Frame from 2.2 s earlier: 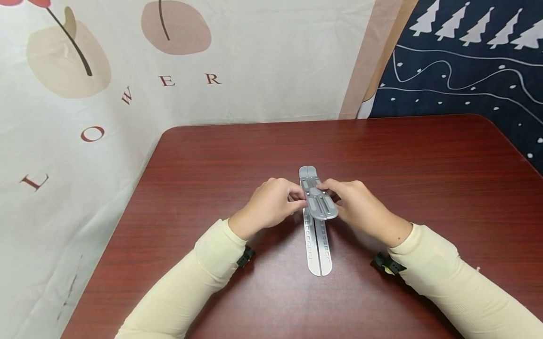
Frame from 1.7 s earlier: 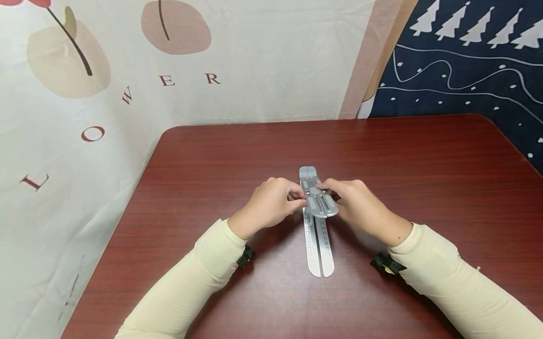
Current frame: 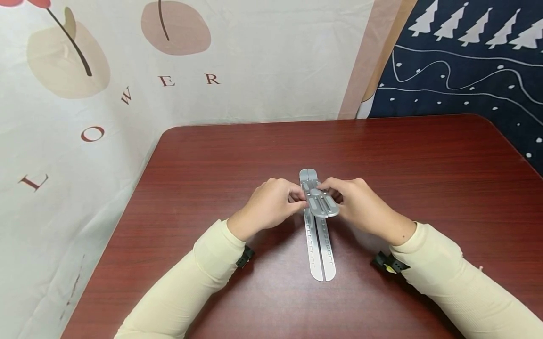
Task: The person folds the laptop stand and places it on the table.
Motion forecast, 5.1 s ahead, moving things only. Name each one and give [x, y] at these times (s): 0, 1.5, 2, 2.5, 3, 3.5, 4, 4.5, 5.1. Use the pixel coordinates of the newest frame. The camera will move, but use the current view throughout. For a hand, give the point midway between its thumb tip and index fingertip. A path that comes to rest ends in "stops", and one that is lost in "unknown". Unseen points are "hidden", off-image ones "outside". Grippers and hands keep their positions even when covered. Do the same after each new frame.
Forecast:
left hand: [301, 207] [297, 195] [299, 197] [299, 199] [297, 201] [296, 205] [297, 210] [298, 214] [298, 217]
right hand: [314, 199] [319, 196] [318, 197] [317, 198] [316, 201] [314, 207] [313, 213] [314, 217] [313, 219]

